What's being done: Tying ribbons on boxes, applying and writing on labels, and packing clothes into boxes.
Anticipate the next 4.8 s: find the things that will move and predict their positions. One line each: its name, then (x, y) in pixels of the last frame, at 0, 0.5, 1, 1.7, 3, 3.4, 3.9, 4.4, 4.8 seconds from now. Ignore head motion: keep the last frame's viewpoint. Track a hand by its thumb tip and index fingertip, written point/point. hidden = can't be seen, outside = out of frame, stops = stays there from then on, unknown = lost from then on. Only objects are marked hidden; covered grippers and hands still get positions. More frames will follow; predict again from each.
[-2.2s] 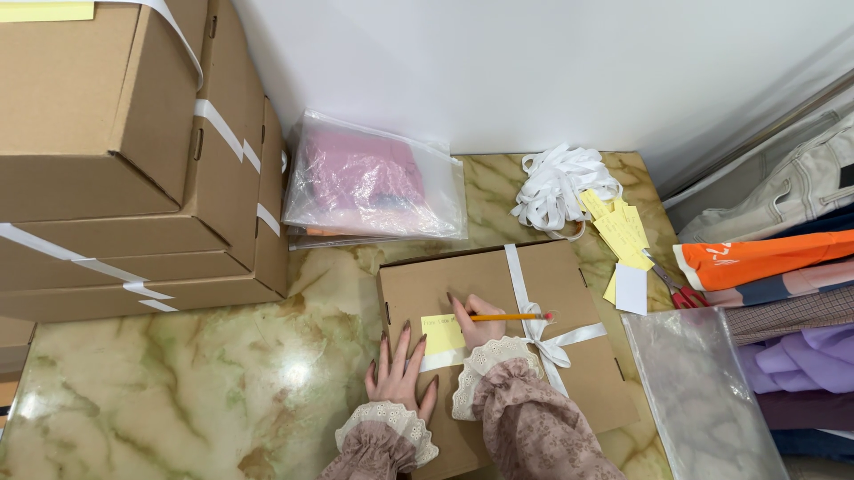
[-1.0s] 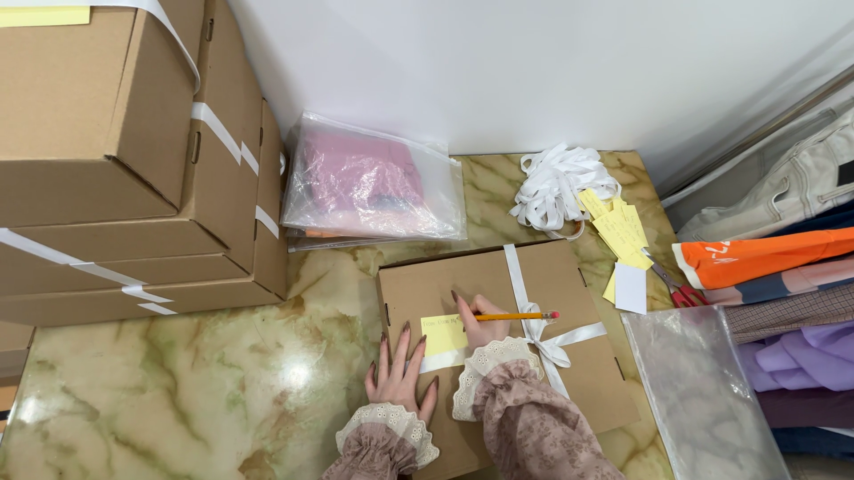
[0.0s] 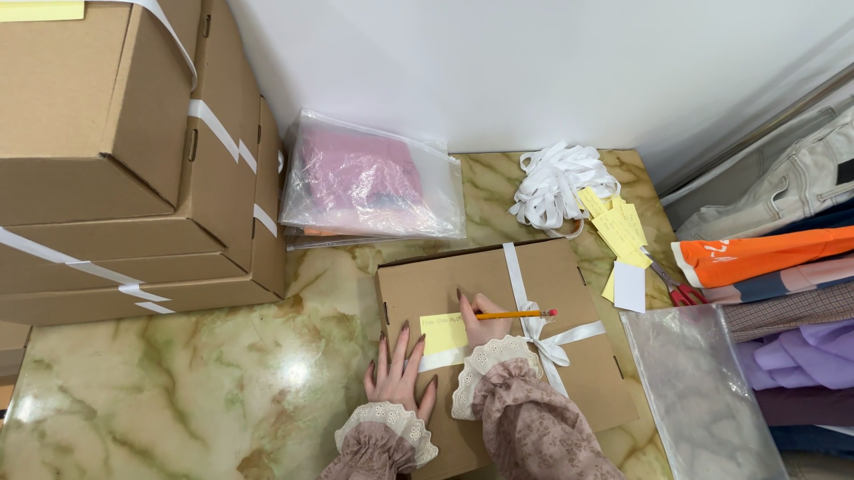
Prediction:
yellow pencil: (514, 315) (513, 311) (514, 310) (517, 315) (488, 325) (478, 332) (480, 330) (481, 327) (488, 327)
right hand: (462, 296)/(477, 323) (465, 296)/(479, 324) (466, 296)/(479, 324) (467, 294)/(482, 323) (428, 312)/(449, 333) (420, 317)/(444, 335) (421, 315)/(445, 335) (426, 315)/(446, 337) (431, 311)/(452, 335)

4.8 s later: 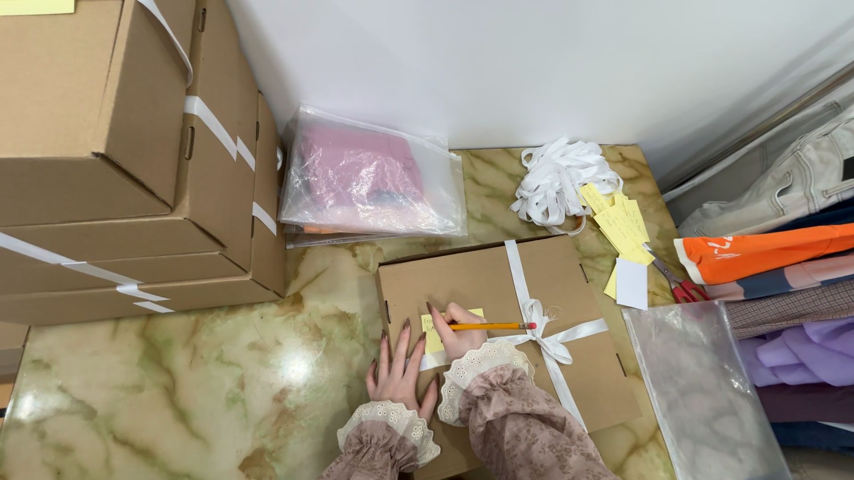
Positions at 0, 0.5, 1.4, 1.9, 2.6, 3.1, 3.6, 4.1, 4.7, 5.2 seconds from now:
yellow pencil: (490, 325) (493, 323) (492, 326) (494, 326) (495, 324) (495, 325) (496, 322) (500, 323) (499, 323) (510, 319)
right hand: (432, 309)/(454, 333) (436, 308)/(455, 333) (431, 309)/(454, 332) (440, 309)/(458, 332) (440, 309)/(460, 333) (442, 308)/(459, 332) (446, 308)/(462, 332) (444, 305)/(463, 332) (448, 306)/(462, 332) (451, 298)/(464, 328)

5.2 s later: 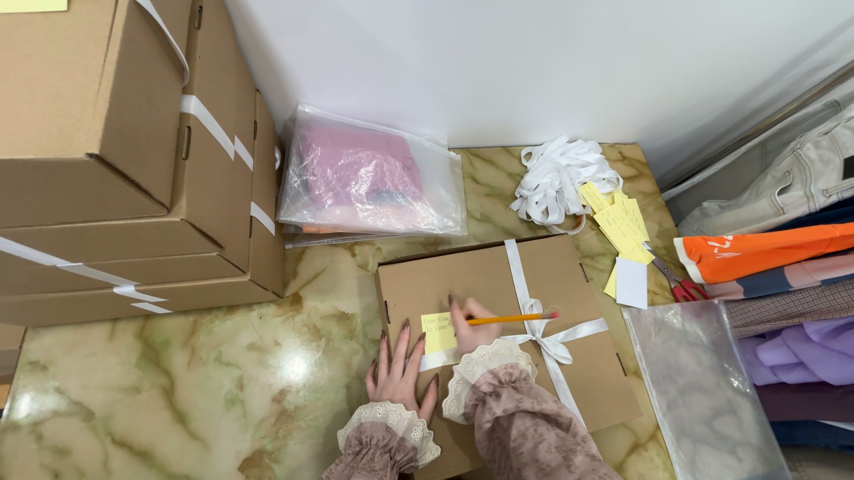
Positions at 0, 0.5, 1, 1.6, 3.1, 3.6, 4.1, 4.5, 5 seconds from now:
yellow pencil: (510, 319) (665, 302) (603, 292) (610, 300) stops
cardboard box with white ribbon and yellow label: (504, 344) (504, 344) (504, 344) (514, 355) outside outside outside outside hidden
left hand: (436, 380)/(422, 340) (434, 382)/(424, 338) (439, 384)/(428, 339) (439, 383)/(414, 340) outside outside outside outside unknown
right hand: (450, 299)/(464, 328) (606, 292)/(609, 326) (607, 315)/(619, 332) (619, 334)/(616, 329) outside outside outside outside unknown

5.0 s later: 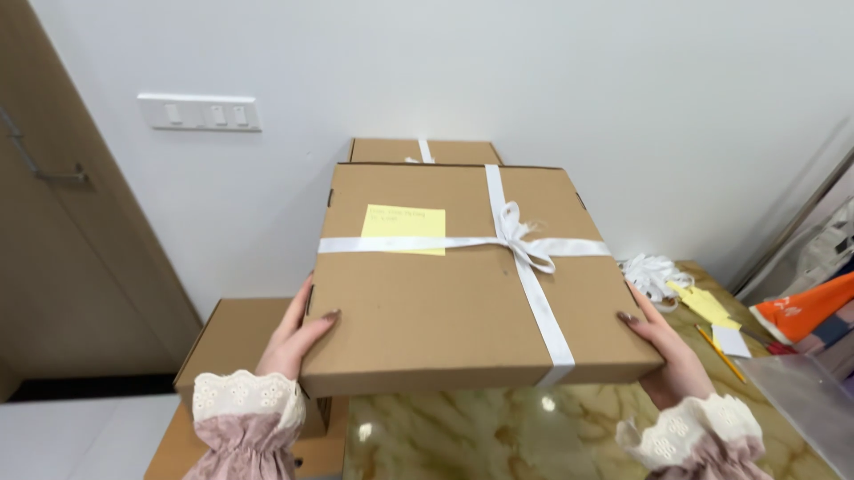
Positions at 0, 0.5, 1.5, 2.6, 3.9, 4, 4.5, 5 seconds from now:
cardboard box with white ribbon and yellow label: (467, 267) (440, 157) (427, 160) (430, 157) (449, 163) stops
left hand: (331, 316)/(311, 276) (360, 152)/(341, 139) (346, 150)/(347, 149) (365, 203)/(340, 170) outside outside outside outside
right hand: (635, 320)/(620, 279) (537, 158)/(537, 148) (503, 154)/(507, 149) (490, 197)/(516, 168) outside outside outside outside

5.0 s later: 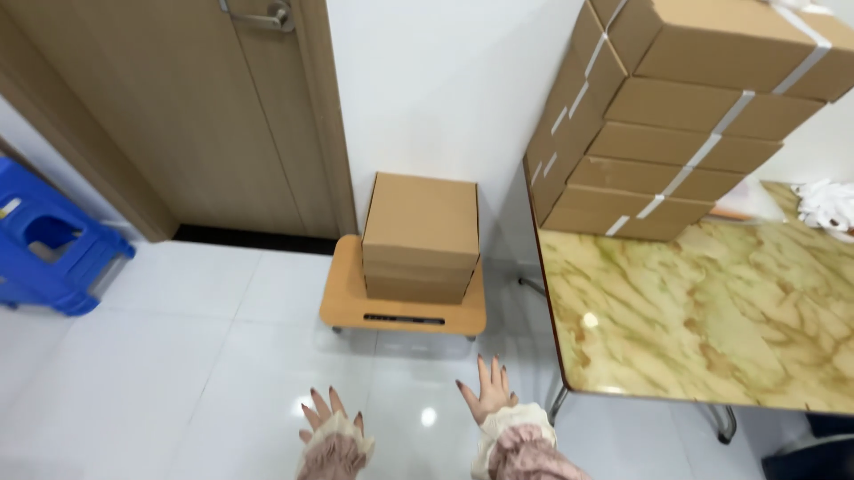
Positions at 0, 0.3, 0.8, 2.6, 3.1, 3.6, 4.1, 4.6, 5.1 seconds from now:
plain cardboard box: (422, 223) (422, 223) (422, 223) (417, 237) (414, 230) (410, 218) (450, 302) (628, 368) (755, 346)
left hand: (358, 416)/(332, 390) (363, 360)/(339, 334) (370, 269)/(350, 245) unknown
right hand: (460, 382)/(481, 358) (454, 331)/(475, 312) (449, 248)/(468, 231) (463, 252)/(467, 257) unknown

